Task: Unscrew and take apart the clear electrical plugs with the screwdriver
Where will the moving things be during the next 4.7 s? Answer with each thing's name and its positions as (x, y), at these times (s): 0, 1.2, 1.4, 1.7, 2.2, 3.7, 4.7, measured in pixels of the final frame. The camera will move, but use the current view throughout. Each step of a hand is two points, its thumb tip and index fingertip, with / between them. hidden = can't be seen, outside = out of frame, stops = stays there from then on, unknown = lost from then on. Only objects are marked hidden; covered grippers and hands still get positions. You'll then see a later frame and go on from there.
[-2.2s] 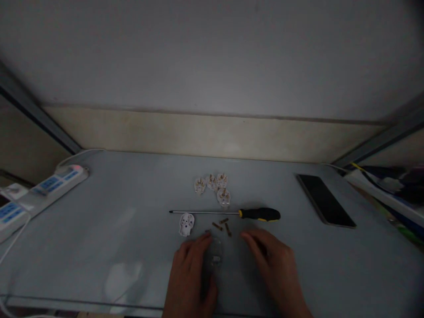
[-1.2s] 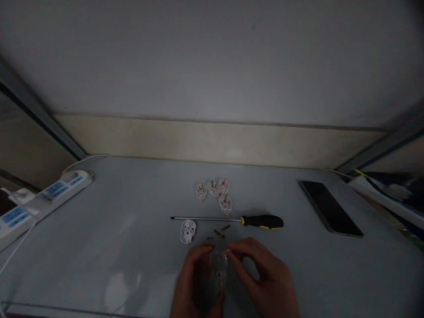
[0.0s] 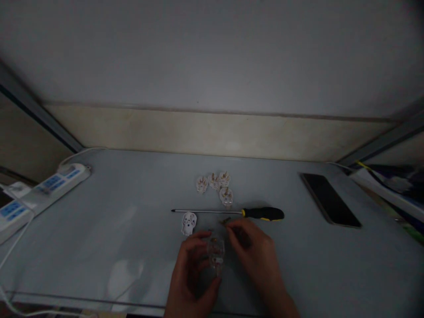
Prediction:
white plug base: (189, 223) (189, 223) (189, 223) (189, 223) (189, 223) (189, 223) (198, 243)
clear plug cover: (216, 253) (217, 256) (216, 257) (216, 256) (220, 250) (236, 257) (228, 244)
brass plug pin: (223, 224) hidden hidden hidden hidden (229, 254) hidden
brass plug pin: (226, 220) (226, 220) (226, 220) (226, 220) (223, 220) (241, 259) hidden
left hand: (214, 275)/(207, 247) (215, 275)/(210, 250) (215, 275)/(211, 250) (216, 277)/(213, 250) (217, 272)/(208, 247) (241, 291)/(223, 256) (195, 255)/(201, 232)
right hand: (230, 228)/(227, 230) (226, 253)/(216, 251) (225, 259)/(214, 255) (221, 257)/(213, 261) (232, 230)/(220, 221) (251, 263)/(224, 241) (232, 251)/(224, 230)

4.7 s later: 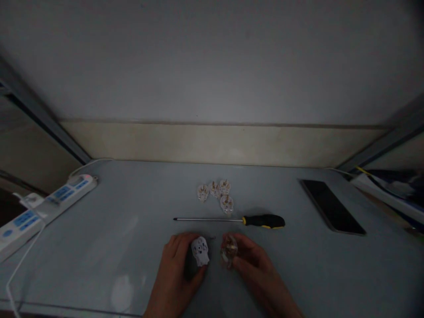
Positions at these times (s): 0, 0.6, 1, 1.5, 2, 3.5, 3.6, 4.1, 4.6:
black and yellow screwdriver: (245, 221) (245, 221) (245, 221) (245, 221) (245, 221) (245, 221) (246, 222) (287, 208) (308, 212)
white plug base: (200, 251) (213, 260) (215, 254) (209, 248) (210, 255) (199, 241) (200, 242) (202, 242) (206, 245)
clear plug cover: (229, 251) (220, 255) (220, 252) (214, 247) (214, 259) (200, 240) (201, 241) (203, 240) (206, 244)
left hand: (197, 263)/(203, 239) (206, 276)/(221, 242) (213, 270)/(219, 238) (211, 258)/(213, 238) (209, 249)/(210, 240) (196, 230)/(200, 228) (197, 230)/(201, 229) (202, 259)/(198, 220) (204, 257)/(207, 229)
right hand: (232, 257)/(225, 237) (220, 262)/(217, 245) (219, 262)/(217, 244) (215, 262)/(213, 240) (213, 272)/(212, 244) (268, 229)/(265, 208) (269, 228)/(264, 213) (330, 194)/(318, 184) (350, 198)/(371, 189)

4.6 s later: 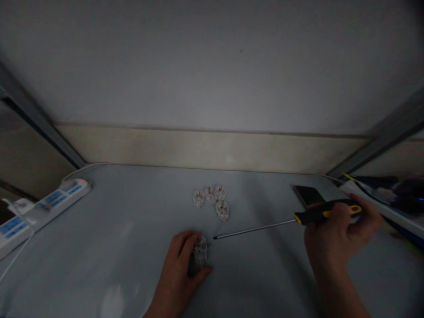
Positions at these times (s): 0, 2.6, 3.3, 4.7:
black and yellow screwdriver: (298, 218) hidden (284, 175) hidden
white plug base: (201, 252) (215, 260) (214, 258) (218, 264)
clear plug cover: (201, 251) (216, 258) (214, 256) (218, 262)
left hand: (199, 264)/(202, 235) (217, 274)/(216, 242) (217, 274)/(215, 241) (219, 277)/(220, 244)

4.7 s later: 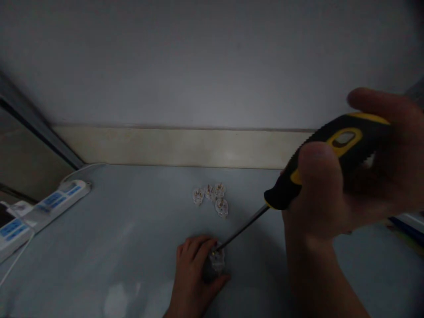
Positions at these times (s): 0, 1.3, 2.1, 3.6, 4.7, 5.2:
black and yellow screwdriver: (273, 200) (257, 217) (274, 220) (269, 212) (262, 201) (264, 205)
left hand: (219, 273)/(218, 241) (218, 276)/(220, 244) (217, 271)/(220, 244) (208, 274)/(218, 242) stops

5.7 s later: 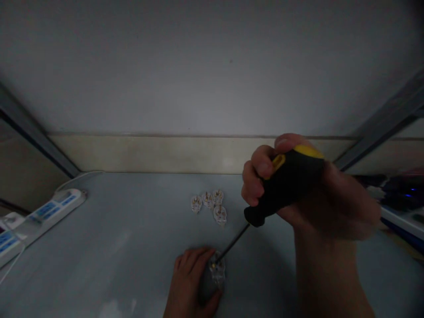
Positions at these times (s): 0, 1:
right hand: (346, 171)/(292, 150) (312, 187)/(291, 158)

